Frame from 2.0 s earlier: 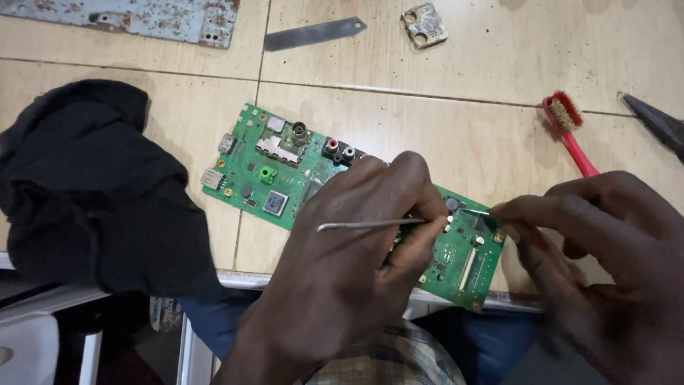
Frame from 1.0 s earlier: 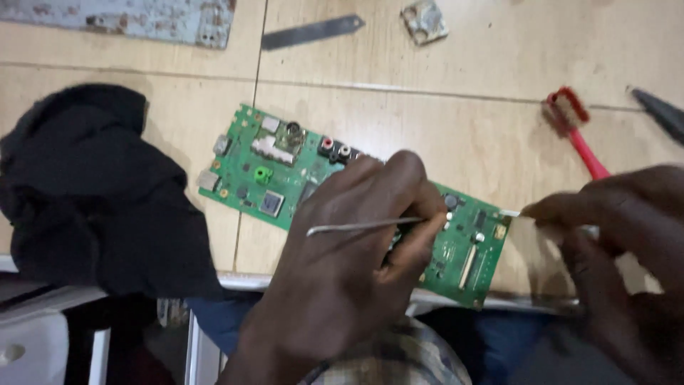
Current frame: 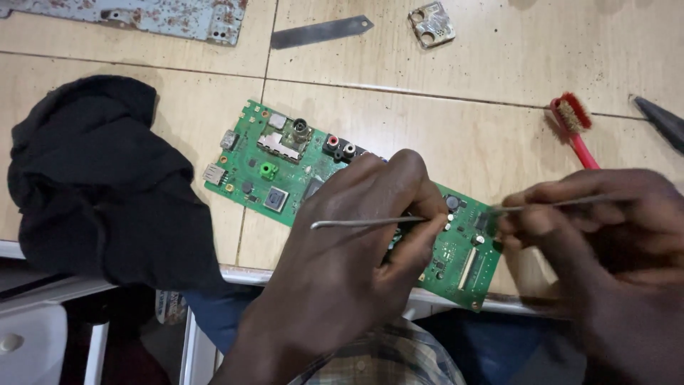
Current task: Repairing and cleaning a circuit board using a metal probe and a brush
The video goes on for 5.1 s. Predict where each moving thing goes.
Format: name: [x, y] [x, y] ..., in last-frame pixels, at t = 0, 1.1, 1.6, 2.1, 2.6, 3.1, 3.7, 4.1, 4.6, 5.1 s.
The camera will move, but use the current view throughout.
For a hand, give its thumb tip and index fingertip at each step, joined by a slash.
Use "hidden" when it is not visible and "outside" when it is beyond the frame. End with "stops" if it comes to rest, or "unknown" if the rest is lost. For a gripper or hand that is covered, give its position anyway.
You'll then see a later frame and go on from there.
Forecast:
long straight metal probe: [572, 202] [605, 234] [590, 230] [586, 227] [585, 227] [586, 231] [581, 230] [593, 235] stops
left hand: [440, 221]/[427, 226] [438, 208]/[413, 220] [431, 206]/[410, 221] stops
right hand: [528, 203]/[538, 200] [515, 215]/[550, 228] [519, 219]/[560, 225] [518, 215]/[555, 221] [515, 219]/[550, 221] [510, 217]/[544, 229] [506, 214]/[544, 227] [512, 216]/[551, 226] [509, 216]/[538, 234] [509, 214]/[546, 233]

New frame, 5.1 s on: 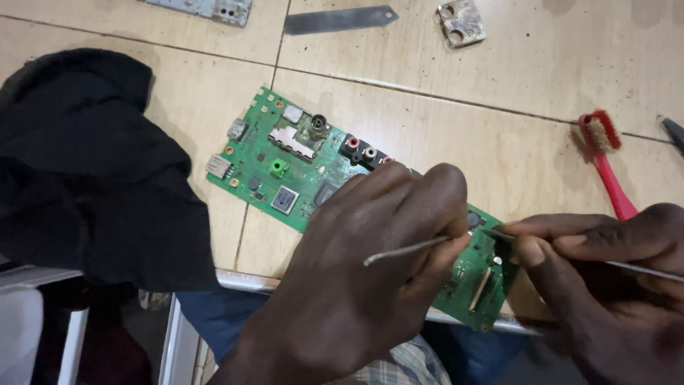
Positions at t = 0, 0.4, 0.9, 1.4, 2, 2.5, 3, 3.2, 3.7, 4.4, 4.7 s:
thin metal probe with bent end: [411, 248] [411, 248] [410, 248] [408, 250] [405, 246] [406, 247] [407, 244] [408, 238] [397, 233] stops
long straight metal probe: [618, 264] [613, 262] [612, 265] [609, 268] [608, 271] [608, 272] [618, 274] [624, 281] [639, 268] [639, 240] [631, 264]
left hand: [472, 231]/[438, 244] [473, 231]/[441, 244] [473, 229]/[439, 245] [472, 231]/[439, 246] [470, 231]/[435, 245] [469, 230]/[437, 244] [468, 235]/[441, 248] [469, 236]/[446, 246] [477, 241]/[460, 240] [485, 243]/[465, 243] [482, 244]/[463, 243]
right hand: [529, 232]/[568, 256] [527, 233]/[577, 250] [520, 237]/[571, 255] [513, 237]/[517, 251] [512, 235]/[534, 274] [514, 241]/[531, 265] [517, 243]/[555, 264] [523, 251]/[564, 271] [507, 230]/[553, 255] [510, 227]/[540, 238] [506, 231]/[548, 251]

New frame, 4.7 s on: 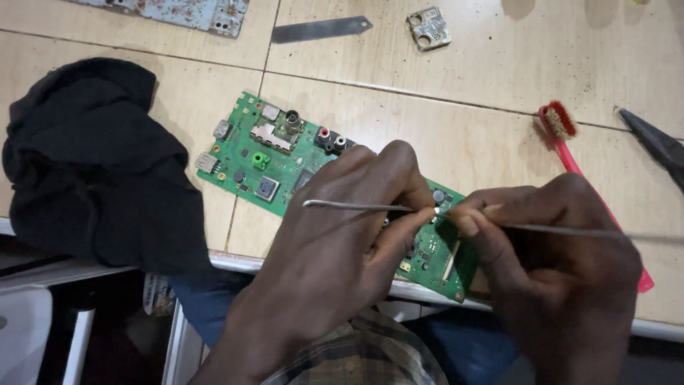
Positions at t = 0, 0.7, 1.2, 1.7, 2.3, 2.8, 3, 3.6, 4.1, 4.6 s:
thin metal probe with bent end: [364, 206] [371, 198] [276, 205] [238, 248] [370, 223] [371, 231] [369, 236] [369, 240] stops
long straight metal probe: [572, 231] [584, 236] [609, 231] [657, 297] [563, 275] [553, 281] [549, 288] [543, 286] stops
left hand: [435, 214]/[418, 212] [433, 211]/[415, 204] [408, 220]/[382, 213] [372, 272]/[358, 261] [415, 252]/[403, 260] [417, 253]/[407, 253] [418, 251]/[405, 252] [413, 248]/[399, 257] [409, 249]/[397, 257] [415, 249]/[399, 257]
right hand: [466, 208]/[502, 225] [468, 206]/[481, 229] [521, 194]/[552, 211] [595, 245]/[594, 266] [471, 234]/[492, 244] [470, 234]/[496, 260] [468, 243]/[507, 261] [469, 238]/[491, 260] [466, 243]/[498, 256] [466, 242]/[501, 259]

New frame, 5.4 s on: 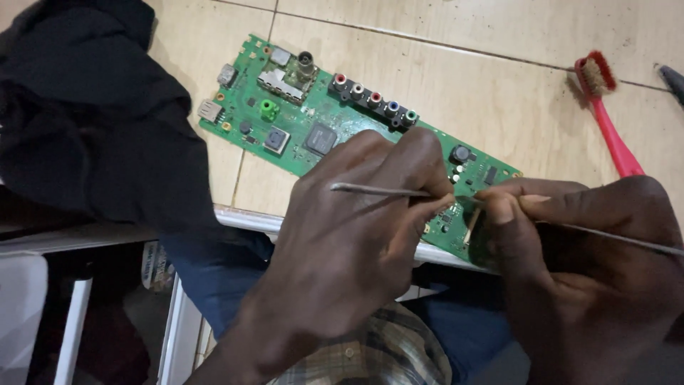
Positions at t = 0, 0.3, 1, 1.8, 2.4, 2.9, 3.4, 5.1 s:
green circuit board: [358, 147] [358, 147] [358, 147] [358, 147] [349, 132] [337, 138] [346, 135] [349, 131]
red toothbrush: [624, 157] [624, 157] [624, 157] [624, 157] [624, 157] [646, 154] [493, 227] hidden
thin metal probe with bent end: [387, 191] [388, 197] [386, 195] [390, 194] [392, 163] [385, 172] [368, 209] [360, 200]
long straight metal probe: [593, 231] [587, 237] [581, 234] [586, 236] [569, 176] [558, 142] stops
left hand: [443, 201]/[429, 202] [445, 198]/[426, 205] [445, 196]/[423, 201] [444, 197]/[425, 206] [442, 175]/[431, 173] [442, 171]/[422, 174] [426, 169]/[414, 169] [430, 156]/[420, 161]
right hand: [500, 193]/[544, 214] [500, 197]/[544, 216] [504, 209]/[543, 212] [501, 202]/[543, 219] [564, 191]/[601, 148] [676, 174]/[663, 171] [502, 270]/[493, 235] unknown

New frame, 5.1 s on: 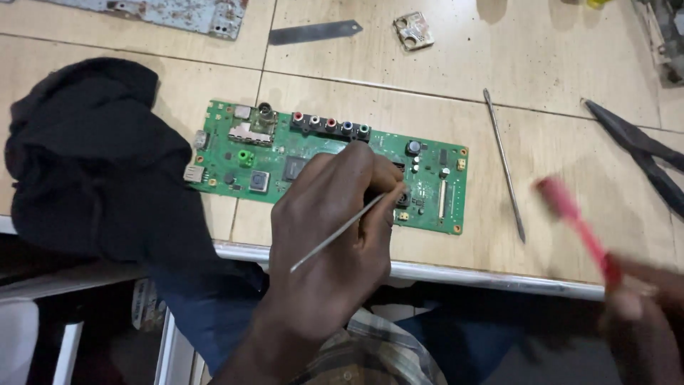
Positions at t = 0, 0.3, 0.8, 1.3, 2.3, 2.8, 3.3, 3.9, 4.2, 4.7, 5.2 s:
red toothbrush: hidden [580, 212] [553, 201] [561, 201] stops
thin metal probe with bent end: [342, 230] [319, 225] [315, 220] [286, 217] [303, 228] [301, 230] [304, 231] [304, 231] [342, 167] [418, 176] [445, 190]
long straight metal probe: [504, 165] [504, 165] [504, 165] [504, 166] [525, 251] [520, 251] [525, 249] [517, 231] [516, 228] [533, 216] [445, 155]
left hand: [396, 191]/[387, 196] [404, 199]/[393, 204] [412, 210]/[397, 212] [392, 206]/[380, 208] [382, 204]/[370, 212] [382, 200]/[372, 203] [387, 203]/[375, 203] [388, 199]/[378, 201] [388, 185]/[391, 189] [396, 196]/[409, 193] [384, 204]/[413, 197]

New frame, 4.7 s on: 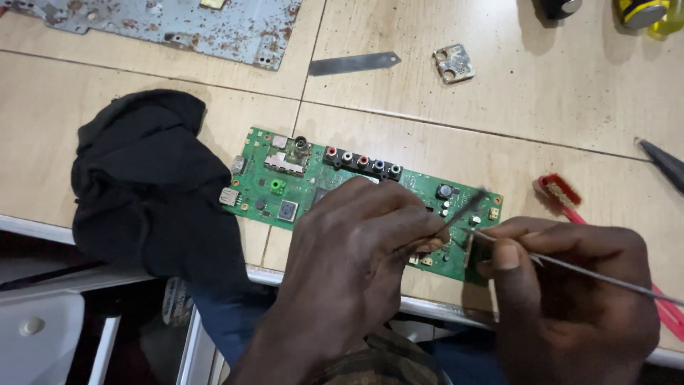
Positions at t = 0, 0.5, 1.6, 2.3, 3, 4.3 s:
thin metal probe with bent end: [457, 216] [484, 228] [559, 246] [559, 237] hidden [543, 253]
long straight metal probe: [582, 272] [486, 189] [487, 173] stops
left hand: [434, 235]/[446, 232] [420, 240]/[451, 237] [415, 268]/[439, 226] [418, 254]/[438, 211] [398, 266]/[424, 202] [398, 257]/[394, 217]
right hand: [509, 238]/[539, 245] [506, 243]/[514, 226] [504, 235]/[519, 243] [474, 228]/[458, 233] [471, 293]/[459, 291] [460, 233]/[485, 240]

